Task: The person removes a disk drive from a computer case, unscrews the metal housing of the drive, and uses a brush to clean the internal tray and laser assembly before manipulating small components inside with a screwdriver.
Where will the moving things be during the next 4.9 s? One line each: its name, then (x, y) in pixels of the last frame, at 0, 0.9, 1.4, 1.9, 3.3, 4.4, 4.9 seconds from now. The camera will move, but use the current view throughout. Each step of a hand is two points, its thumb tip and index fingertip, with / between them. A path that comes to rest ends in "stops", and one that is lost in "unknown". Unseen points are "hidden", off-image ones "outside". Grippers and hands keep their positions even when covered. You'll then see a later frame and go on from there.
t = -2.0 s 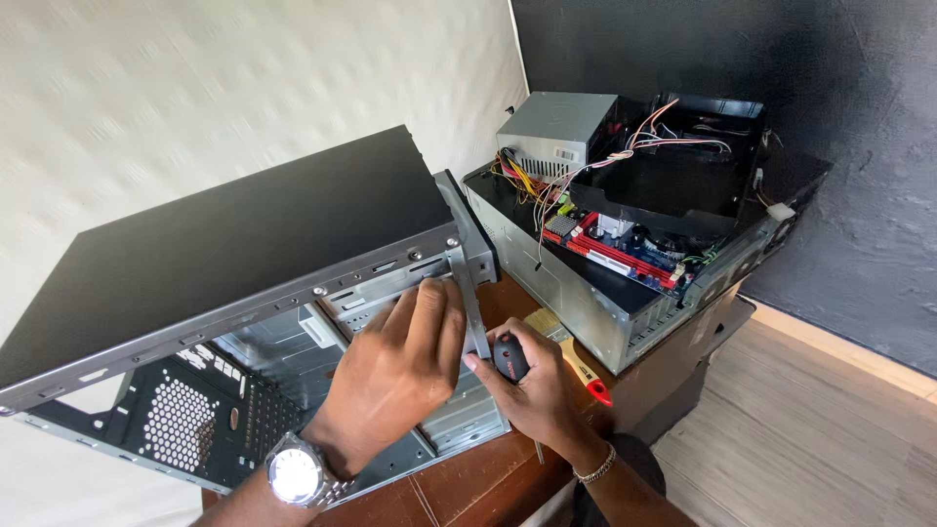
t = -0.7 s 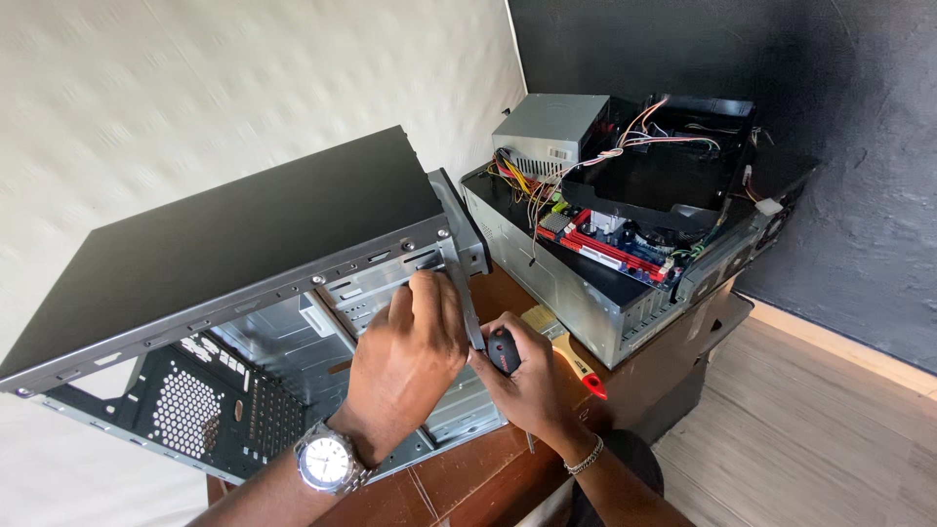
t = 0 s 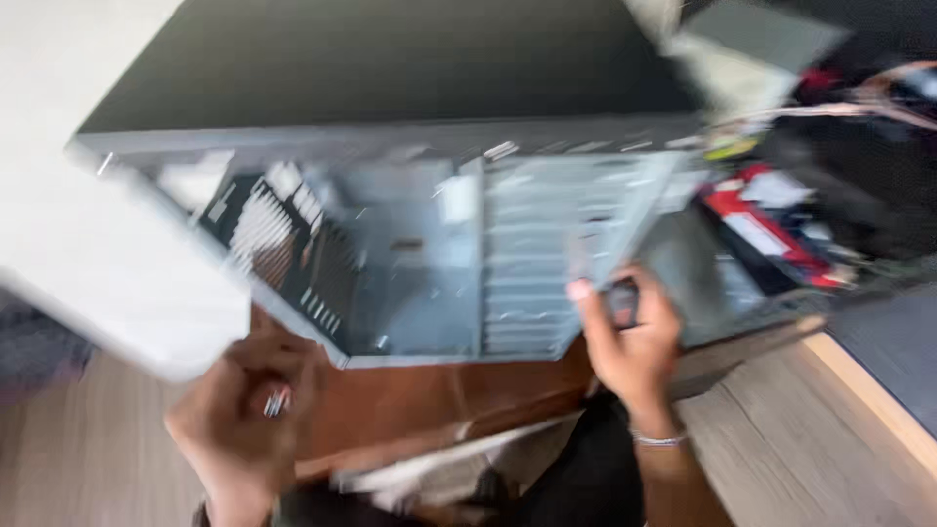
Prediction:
empty black and silver computer case: (403, 183) (506, 206) (515, 190) (416, 175) (436, 148) (416, 142) (427, 140)
screwdriver with black and red handle: (624, 305) (662, 335) (639, 345) (557, 451) (614, 318) (574, 286) (562, 292)
left hand: (306, 345)/(302, 375) (269, 397)/(265, 393) (308, 387)/(292, 351) (563, 408)/(407, 289) (361, 272)/(310, 173) (372, 240)/(271, 101) (367, 274)/(245, 113)
right hand: (582, 290)/(609, 285) (654, 276)/(655, 296) (610, 294)/(628, 295) (518, 430)/(539, 432) (623, 369)/(654, 335) (562, 333)/(596, 298) (588, 326)/(603, 298)

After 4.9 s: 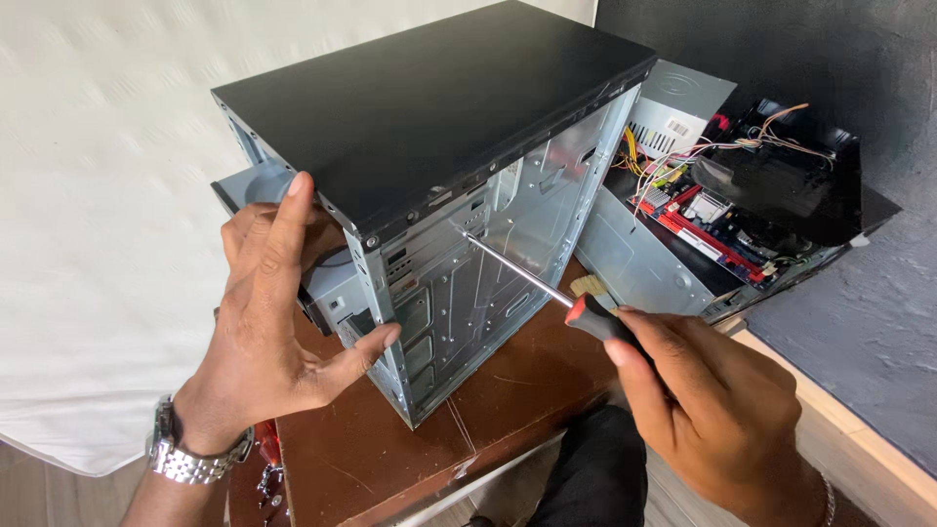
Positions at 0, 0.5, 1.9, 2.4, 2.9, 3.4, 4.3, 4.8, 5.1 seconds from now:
left hand: (396, 326)/(295, 186) (400, 320)/(303, 181) (400, 314)/(295, 179) (486, 303)/(509, 295) (483, 272)/(478, 240) (452, 263)/(463, 256) (427, 283)/(456, 254) (434, 274)/(453, 258) (450, 264)/(459, 266)
right hand: (617, 338)/(624, 313) (609, 335)/(615, 317) (610, 342)/(635, 321) (620, 341)/(629, 331) (599, 342)/(636, 313) (606, 355)/(643, 301) (594, 382)/(635, 327) (621, 354)/(637, 311) (602, 372)/(630, 312)

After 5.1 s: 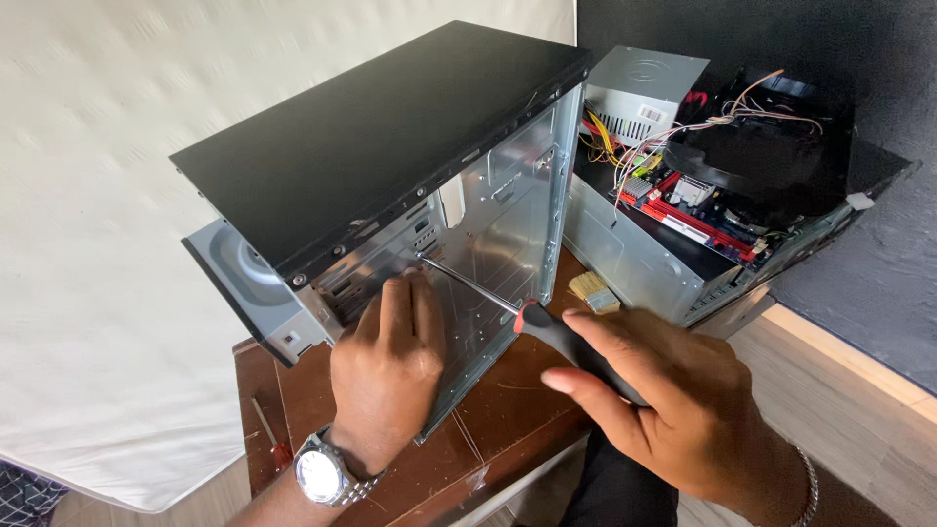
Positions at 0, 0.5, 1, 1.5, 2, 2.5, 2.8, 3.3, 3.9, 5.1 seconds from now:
screwdriver with black and red handle: (533, 319) (536, 318) (539, 307) (542, 307) (548, 308) (578, 376) (574, 391) (580, 398) (575, 410) (535, 460)
left hand: (409, 283)/(416, 285) (402, 291)/(417, 253) (421, 289)/(425, 268) (398, 285)/(424, 295) (402, 286)/(424, 292) (416, 280)/(410, 277) (409, 276)/(406, 262) (409, 270)/(411, 284) (439, 296)/(429, 328) (289, 505)/outside
right hand: (551, 374)/(567, 313) (565, 347)/(572, 315) (565, 339)/(568, 311) (570, 327)/(580, 305) (564, 329)/(578, 311) (611, 372)/(620, 367) (614, 385)/(620, 385) (624, 389)/(623, 395) (616, 399)/(614, 408) (545, 440)/(547, 448)

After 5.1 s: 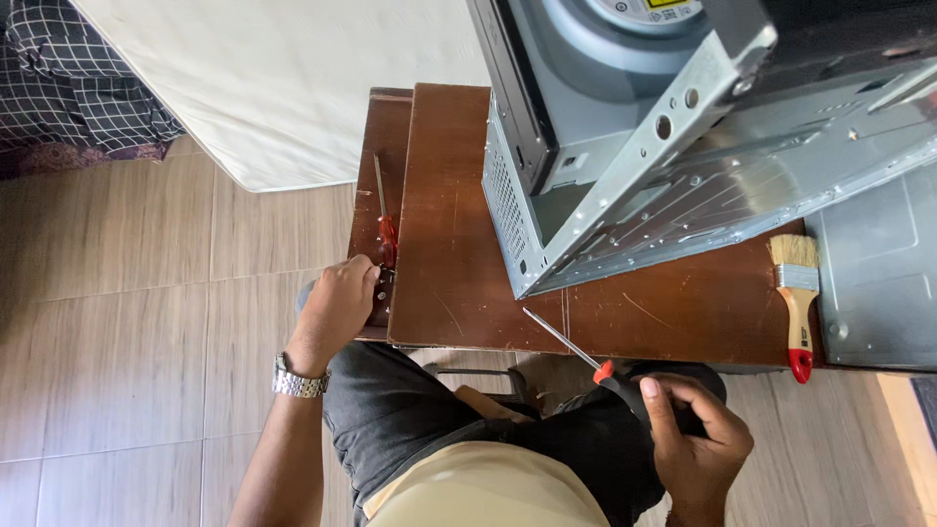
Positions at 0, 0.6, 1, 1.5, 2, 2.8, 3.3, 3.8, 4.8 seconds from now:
empty black and silver computer case: (688, 132) (688, 132) (688, 132) (809, 54) (854, 32) (804, 54) (807, 43) stops
screwdriver with black and red handle: (609, 376) (639, 329) (646, 311) stops
silver optical disk drive: (608, 66) (608, 66) (608, 66) (536, 40) (394, 252) (471, 286) (493, 273) (481, 273) (497, 283)
wooden paintbrush with red tip: (796, 300) (796, 300) (796, 300) (796, 300) (796, 300) (796, 300) (796, 300) (812, 294) (788, 319)
left hand: (372, 270)/(362, 291) (437, 276)/(442, 293) (505, 146)/(488, 63) (481, 165)/(543, 75) (379, 322)/(360, 280) (459, 338)/(472, 319) (462, 315)/(508, 299) (436, 335)/(495, 295) (551, 397)/(570, 375)
right hand: (652, 381)/(647, 388) (669, 331)/(681, 333) (672, 319)/(705, 299) outside (913, 96)/outside (729, 188)/(873, 111) (730, 304)/(748, 288) (849, 335)/(852, 320) (800, 373)/(802, 350)

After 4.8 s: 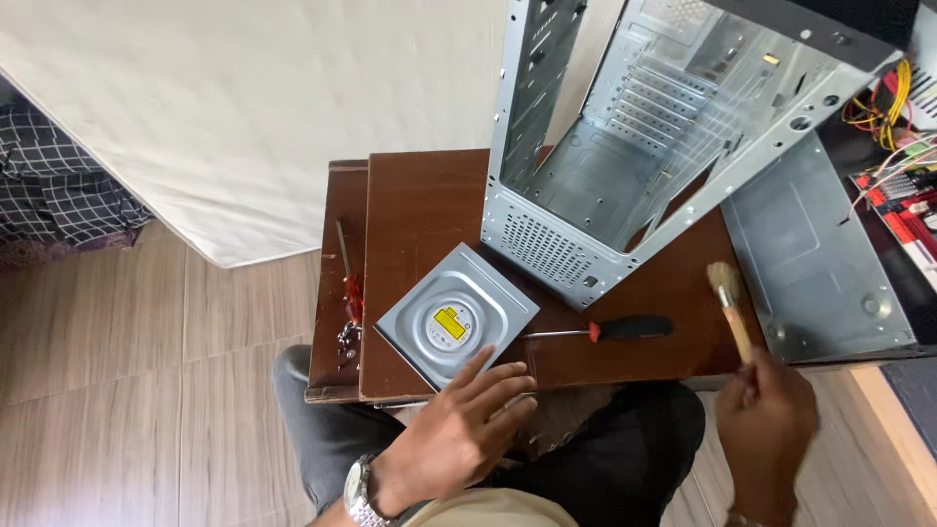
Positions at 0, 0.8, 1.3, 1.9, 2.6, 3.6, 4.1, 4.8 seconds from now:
empty black and silver computer case: (659, 124) (659, 124) (630, 68) (636, 64) (660, 71) (649, 102) stops
wooden paintbrush with red tip: (736, 325) (629, 362) (566, 252) (565, 211) (603, 126) (747, 323) (720, 298) (720, 298)
left hand: (519, 426)/(533, 402) (493, 288)/(533, 245) (486, 93)/(499, 60) (496, 88)/(506, 53) (493, 126)/(493, 44) (445, 325)/(440, 273) (481, 398)/(441, 300) (486, 416)/(420, 304)
right hand: (752, 373)/(749, 352) (577, 366)/(605, 335) (556, 272)/(555, 240) (571, 228)/(558, 203) (585, 166)/(607, 122) (719, 351)/(751, 327) (663, 354)/(683, 315) (603, 331)/(638, 294)

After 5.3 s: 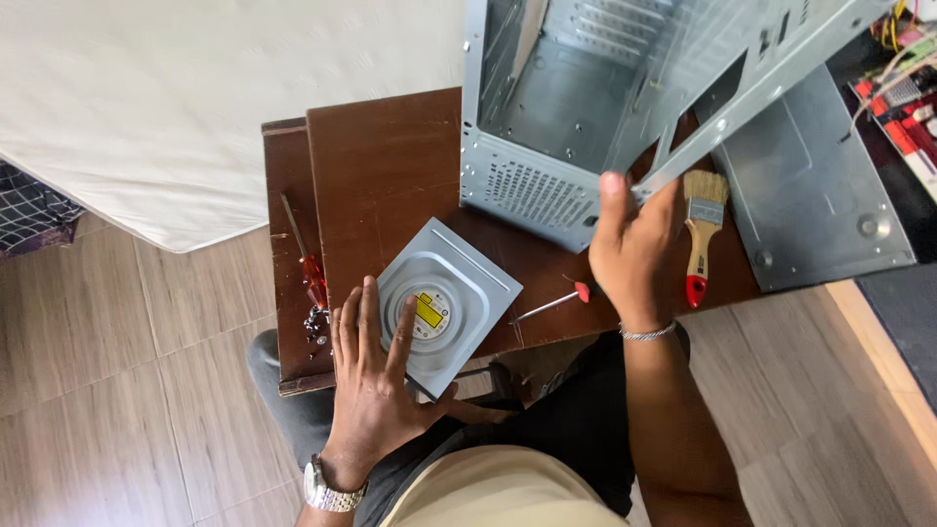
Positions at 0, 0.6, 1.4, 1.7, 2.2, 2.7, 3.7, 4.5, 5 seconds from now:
empty black and silver computer case: (615, 88) (601, 177) stops
screwdriver with black and red handle: (581, 291) (581, 291) (641, 335) (644, 347) (686, 354) (616, 336) (536, 342) (541, 317) (541, 310)
silver optical disk drive: (436, 307) (431, 314) (458, 311) (465, 308) (476, 300) (463, 285) (454, 286) stops
left hand: (458, 380)/(414, 297) (415, 390)/(436, 351) (404, 288)/(402, 291) (424, 282)/(399, 271) (470, 315)/(413, 283) (508, 382)/(497, 305) (492, 349)/(491, 307) (483, 341)/(491, 307) (486, 342)/(492, 307)
right hand: (612, 180)/(655, 149) (650, 238)/(705, 197) (663, 354)/(661, 329) (669, 373)/(698, 353) (735, 370)/(827, 341) (632, 351)/(712, 326) (574, 382)/(571, 333) (603, 355)/(604, 294) (605, 345)/(601, 290)

